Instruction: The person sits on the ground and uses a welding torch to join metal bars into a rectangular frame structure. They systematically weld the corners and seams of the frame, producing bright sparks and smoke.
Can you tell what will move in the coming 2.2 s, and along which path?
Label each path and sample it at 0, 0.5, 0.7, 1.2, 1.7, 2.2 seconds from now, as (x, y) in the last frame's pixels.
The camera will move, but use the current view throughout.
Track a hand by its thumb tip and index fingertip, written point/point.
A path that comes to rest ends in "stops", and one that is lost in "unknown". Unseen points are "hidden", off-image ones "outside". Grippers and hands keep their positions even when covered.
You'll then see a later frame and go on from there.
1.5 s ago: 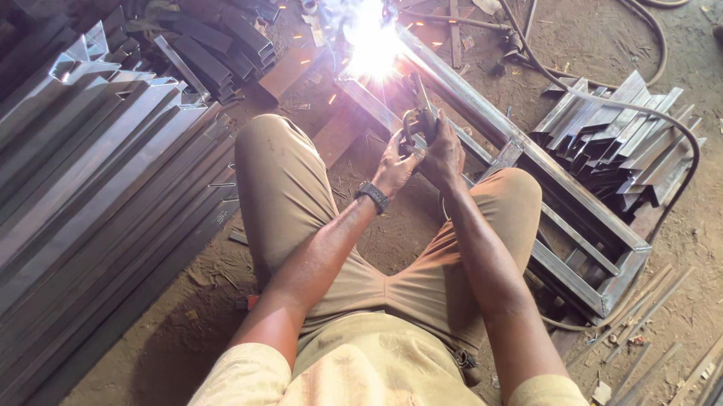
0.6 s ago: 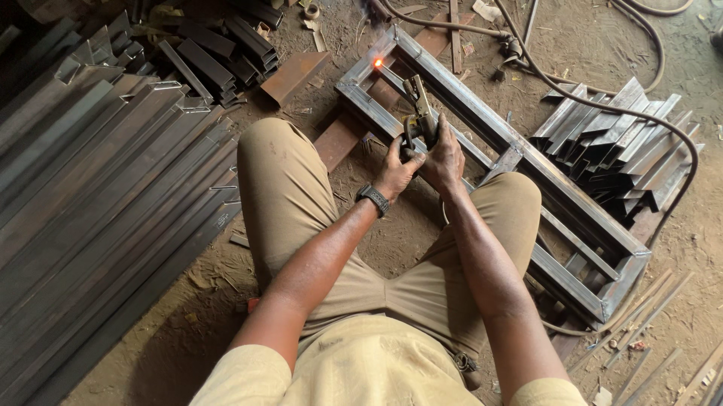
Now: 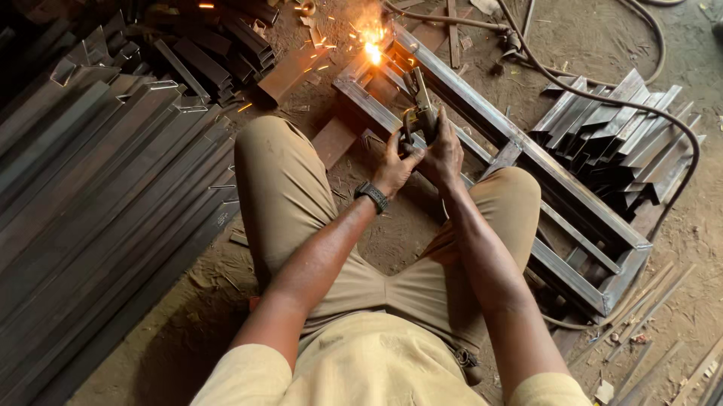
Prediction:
welding electrode holder: (425, 105) (424, 106) (425, 107) (433, 99) (451, 90) (459, 63)
left hand: (423, 152)/(411, 128) (421, 152)/(408, 128) (422, 152)/(407, 128) (428, 148)/(413, 120) (442, 172)/(428, 122) (475, 228)/(500, 209)
right hand: (404, 147)/(446, 106) (404, 148)/(445, 109) (404, 147)/(444, 109) (406, 142)/(456, 101) (425, 126)/(467, 95) (432, 99)/(462, 73)

